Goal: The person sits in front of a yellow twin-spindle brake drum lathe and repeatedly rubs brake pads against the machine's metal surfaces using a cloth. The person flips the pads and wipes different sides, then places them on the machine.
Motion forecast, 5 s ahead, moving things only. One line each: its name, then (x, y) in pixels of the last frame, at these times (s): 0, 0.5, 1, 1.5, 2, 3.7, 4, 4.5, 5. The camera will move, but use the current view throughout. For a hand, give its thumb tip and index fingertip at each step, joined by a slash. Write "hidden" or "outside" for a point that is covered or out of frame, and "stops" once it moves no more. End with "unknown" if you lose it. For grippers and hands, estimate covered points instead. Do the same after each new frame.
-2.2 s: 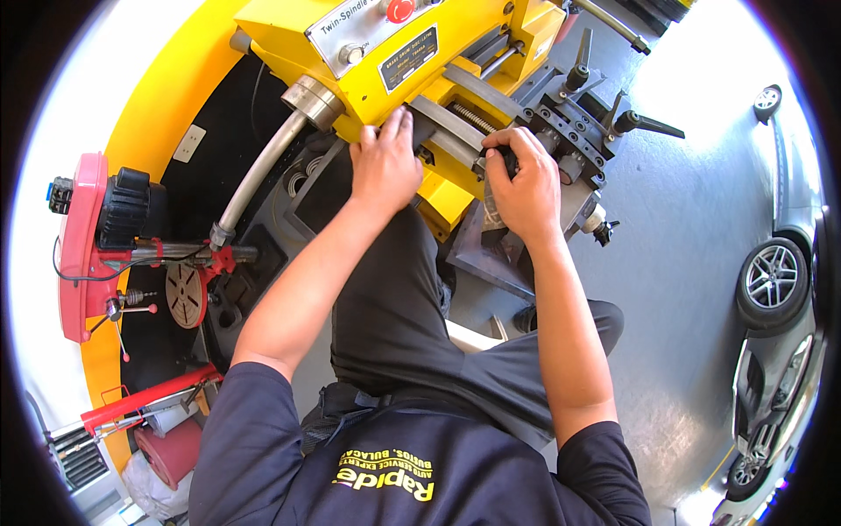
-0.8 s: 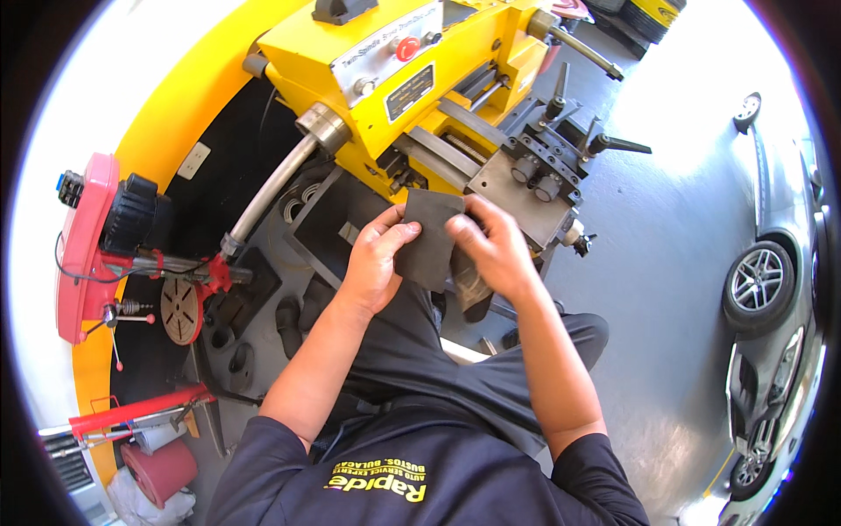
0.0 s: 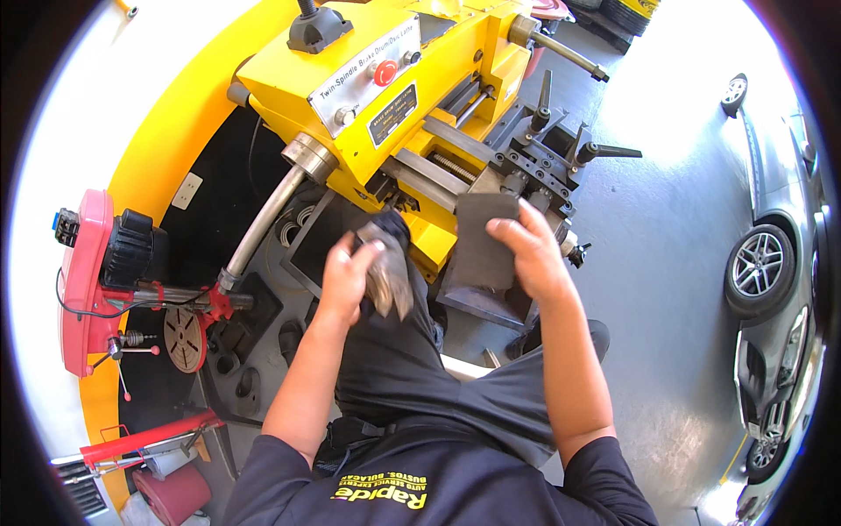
dark gray sandpaper sheet: (485, 241) (485, 226) (487, 226) (488, 221) (490, 223) (429, 247) (432, 249) (464, 280) (489, 327)
dirty black and gray rag: (386, 266) (356, 200) (363, 183) (384, 186) (375, 285) (406, 280) (402, 276) (411, 290) (458, 322)
left hand: (378, 242)/(378, 228) (394, 191)/(388, 161) (389, 200)/(389, 165) (378, 207)/(397, 169) (339, 267)/(361, 264) (373, 273)/(402, 255) (372, 264)/(399, 241) (387, 269)/(414, 250) (474, 307)/(487, 295)
right hand: (490, 227)/(474, 205) (489, 214)/(477, 200) (491, 212)/(480, 197) (491, 204)/(480, 189) (495, 206)/(485, 192) (425, 250)/(432, 229) (427, 256)/(436, 224) (455, 286)/(472, 234) (484, 325)/(513, 275)

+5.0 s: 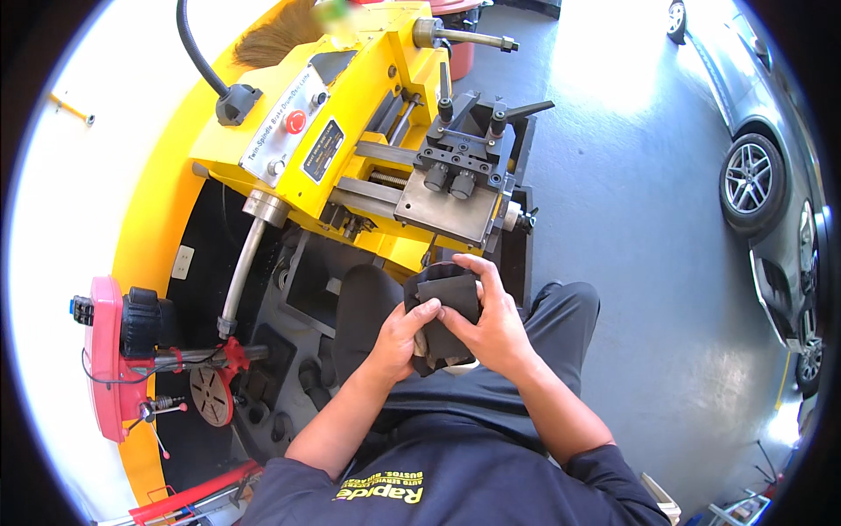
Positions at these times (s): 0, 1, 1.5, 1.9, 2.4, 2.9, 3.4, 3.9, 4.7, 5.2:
dark gray sandpaper sheet: (449, 313) (432, 272) (392, 224) (531, 84) (555, 126) (370, 210) (369, 242) (375, 223) (367, 216) (366, 217)
dirty black and gray rag: (419, 316) (392, 272) (350, 253) (372, 223) (630, 164) hidden hidden hidden hidden hidden
plastic oil bottle with green label: (338, 22) (338, 22) (338, 22) (338, 22) (338, 22) (338, 22) (338, 22) (352, 6) (419, 136) (388, 129)
left hand: (430, 298)/(445, 285) (420, 268)/(429, 260) (370, 225)/(387, 228) (329, 199)/(353, 208) (555, 113)/(548, 135) (379, 218)/(363, 222) (371, 239)/(370, 261) (372, 224)/(379, 245) (370, 216)/(376, 236) (369, 216)/(374, 240)
right hand: (442, 312)/(458, 259) (432, 268)/(428, 235) (399, 193)/(406, 177) (520, 60)/(506, 61) (541, 100)/(528, 98) outside (355, 43)/(347, 22) (364, 13)/(342, 15) (437, 126)/(408, 139) (406, 122)/(381, 126)

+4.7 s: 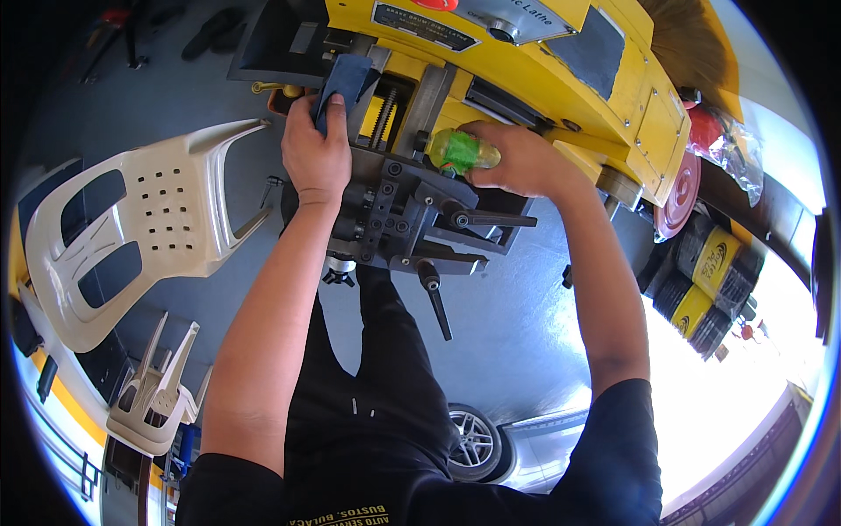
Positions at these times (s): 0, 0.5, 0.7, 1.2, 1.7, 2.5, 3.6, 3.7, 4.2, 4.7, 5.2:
dark gray sandpaper sheet: (344, 87) (342, 86) (342, 86) (340, 84) (337, 87) (313, 85) (383, 152) (318, 123) (404, 182) (511, 130) (447, 116)
dirty black and gray rag: hidden hidden hidden hidden hidden hidden (462, 219) (503, 216) (376, 218) (268, 106) (304, 82)
plastic oil bottle with green label: (460, 150) (481, 108) (483, 111) (477, 117) (543, 137) (652, 45) (669, 54) stops
left hand: (337, 95)/(321, 100) (337, 94)/(316, 98) (336, 94)/(315, 96) (334, 92)/(311, 96) (330, 95)/(312, 100) (309, 91)/(303, 93) (364, 134)/(360, 111) (293, 107)/(300, 100) (394, 161)/(407, 139) (281, 97)/(278, 80) (339, 94)/(319, 82)
right hand: (471, 175)/(467, 128) (488, 131)/(497, 93) (486, 134)/(493, 97) (477, 143)/(486, 103) (531, 169)/(546, 96) (634, 43)/(674, 52) (461, 193)/(479, 157) (509, 178)/(519, 152) (442, 141)/(465, 113) (519, 105)/(514, 97) (423, 121)/(452, 91)

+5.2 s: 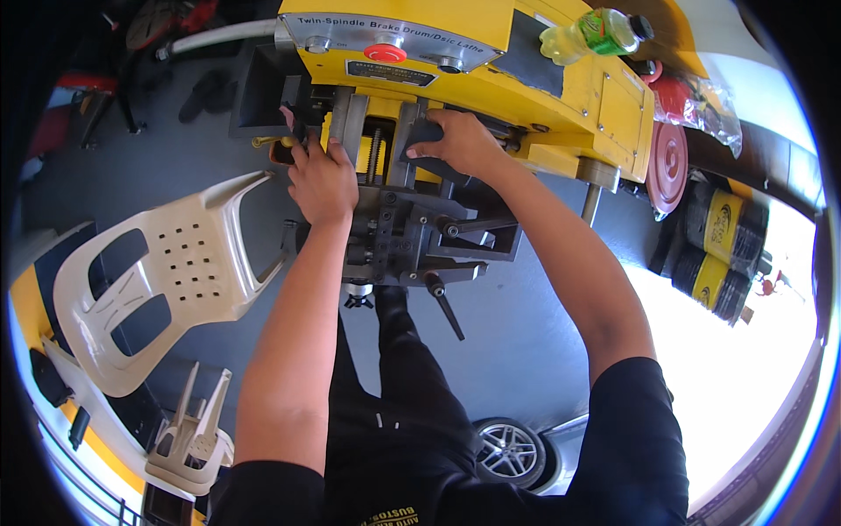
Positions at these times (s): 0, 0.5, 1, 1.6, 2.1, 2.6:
dark gray sandpaper sheet: (428, 143) (419, 142) (410, 160) (403, 166) (419, 115) (412, 155)
right hand: (408, 152)/(428, 120) (400, 166)/(424, 133) (392, 174)/(410, 147) (390, 173)/(405, 144) (392, 131)/(422, 112) (391, 155)/(418, 137)

